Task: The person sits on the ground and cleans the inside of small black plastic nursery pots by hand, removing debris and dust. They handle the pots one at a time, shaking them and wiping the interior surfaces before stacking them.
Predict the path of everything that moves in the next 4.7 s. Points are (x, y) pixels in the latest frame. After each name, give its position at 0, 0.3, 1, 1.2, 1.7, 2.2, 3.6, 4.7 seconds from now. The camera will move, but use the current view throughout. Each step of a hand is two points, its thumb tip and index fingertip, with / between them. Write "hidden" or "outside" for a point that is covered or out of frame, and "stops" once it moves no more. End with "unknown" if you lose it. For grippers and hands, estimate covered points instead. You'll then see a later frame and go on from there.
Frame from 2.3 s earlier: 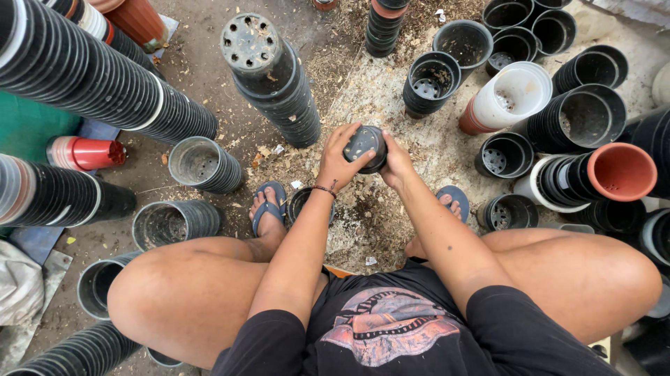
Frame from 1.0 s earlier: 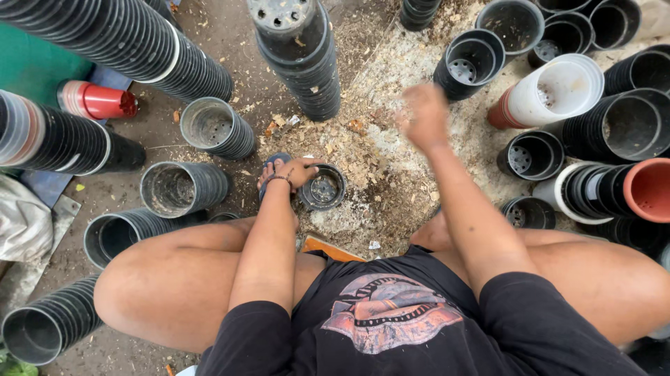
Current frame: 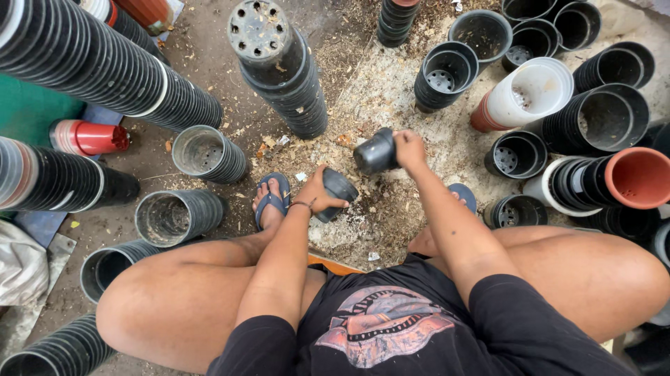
small black plastic pot: (377, 153) (381, 159) (376, 156) (380, 156) (390, 159) (393, 151) (354, 149) (382, 144)
small black plastic pot: (335, 192) (328, 168) (337, 171) stops
left hand: (347, 206)/(325, 162) (338, 194)/(307, 157) (354, 170)/(334, 139) (383, 153)/(377, 132) (384, 143)/(390, 139) (387, 147)/(385, 133) (337, 124)/(352, 142) (380, 134)/(380, 124)
right hand: (395, 132)/(390, 137) (401, 140)/(392, 145) (394, 135)/(384, 139) (393, 131)/(386, 139) (401, 131)/(395, 139) (407, 123)/(398, 130) (358, 182)/(359, 143) (373, 154)/(371, 159)

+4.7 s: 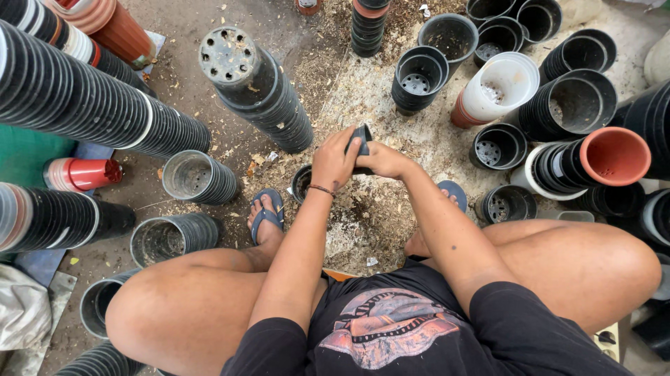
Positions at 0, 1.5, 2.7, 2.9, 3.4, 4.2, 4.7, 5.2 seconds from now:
small black plastic pot: (358, 149) (433, 58) (420, 68) stops
small black plastic pot: (304, 184) (304, 184) (323, 184) (323, 181) (354, 156) (341, 152) (351, 139) (372, 126)
left hand: (354, 141)/(353, 130) (314, 151)/(312, 146) (352, 200)/(320, 163) (354, 197)/(321, 163) (331, 196)/(291, 165) (354, 186)/(325, 144) (375, 169)/(344, 121) (376, 145)/(361, 118)
right hand: (352, 160)/(351, 165) (433, 80)/(427, 82) (342, 169)/(341, 177) (344, 165)/(342, 172) (384, 140)/(374, 144) (366, 130)/(356, 137) (375, 111)/(361, 117) (386, 101)/(373, 107)

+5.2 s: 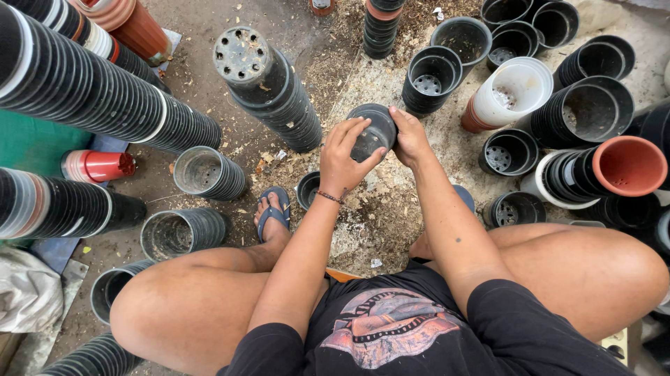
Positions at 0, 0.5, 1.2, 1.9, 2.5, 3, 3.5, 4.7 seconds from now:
small black plastic pot: (371, 132) (374, 121) (385, 119) (354, 128) (339, 142) (360, 149) (354, 141) (430, 75)
left hand: (381, 149)/(367, 122) (375, 142)/(370, 140) (356, 141)/(351, 137) (374, 141)/(334, 107) (315, 115)/(335, 120) (352, 131)/(348, 125) (371, 160)/(343, 117) (311, 192)/(303, 174)
right hand: (393, 107)/(381, 112) (402, 99)/(386, 103) (416, 99)/(400, 100) (387, 102)/(368, 108) (372, 152)/(364, 129) (360, 166)/(362, 165) (415, 120)/(403, 122) (436, 91)/(426, 83)

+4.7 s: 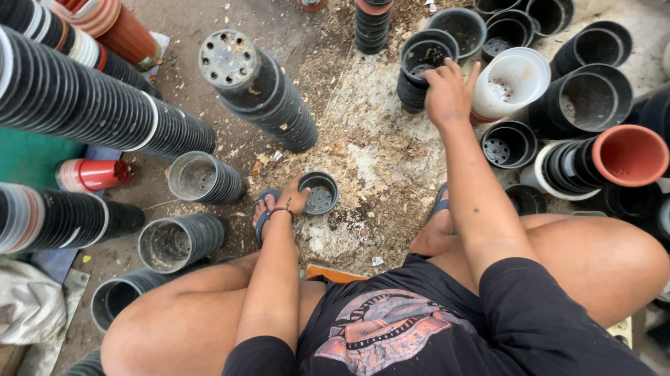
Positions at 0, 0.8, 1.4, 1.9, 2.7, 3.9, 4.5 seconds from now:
small black plastic pot: (317, 193) (337, 180) (361, 169) (381, 91) (423, 56) (430, 60) (430, 60)
small black plastic pot: hidden hidden (313, 182) (316, 172) (328, 183) (371, 171) (362, 157)
left hand: (310, 188)/(302, 170) (348, 206)/(322, 161) (328, 198)/(290, 166) (329, 192)/(291, 156) (334, 197)/(311, 159) (327, 207)/(302, 183) (346, 206)/(313, 170)
right hand: (433, 79)/(423, 71) (346, 167)/(342, 170) (380, 153)/(368, 159) (402, 77)/(400, 81) (421, 75)/(423, 67) (390, 151)/(378, 157) (382, 135)/(377, 143)

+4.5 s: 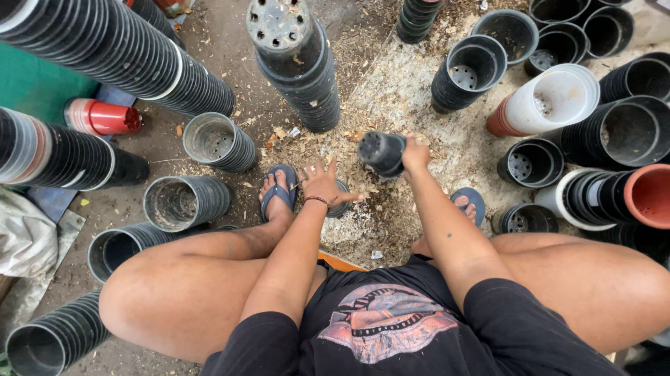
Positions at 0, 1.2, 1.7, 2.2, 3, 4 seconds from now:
small black plastic pot: (382, 153) (345, 149) (350, 153) (354, 159) (358, 156) (402, 95)
left hand: (359, 199)/(332, 157) (331, 141)/(334, 129) (330, 132)/(343, 133) (333, 135)/(357, 134) (349, 137)/(361, 148) (343, 155)/(349, 155)
right hand: (406, 133)/(400, 141) (380, 127)/(355, 136) (340, 197)/(348, 157) (332, 206)/(339, 161) (393, 128)/(378, 145) (442, 101)/(433, 98)

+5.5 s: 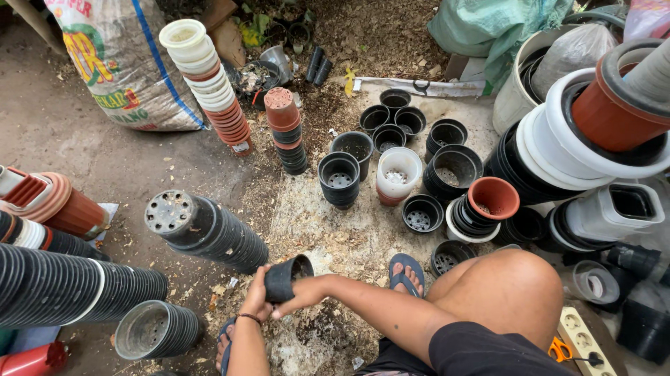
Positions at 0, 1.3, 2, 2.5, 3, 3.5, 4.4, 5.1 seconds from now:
small black plastic pot: (288, 279) (267, 272) (276, 250) (336, 153) (320, 183) stops
black pot with dusty perforated base: (180, 217) (180, 217) (180, 217) (180, 217) (180, 217) (176, 220) (148, 179) (285, 228)
left hand: (265, 264)/(282, 268) (264, 265)/(252, 243) (252, 249)/(255, 235) (237, 265)/(242, 272) (223, 245)/(145, 243) (216, 239)/(150, 238) (221, 244)/(157, 237) (257, 275)/(225, 223)
right hand: (274, 312)/(276, 305) (295, 245)/(312, 247) (281, 239)/(278, 242) (338, 176)/(335, 174) (274, 204)/(278, 175) (164, 243)/(156, 192) (136, 167)/(137, 139) (278, 196)/(259, 219)

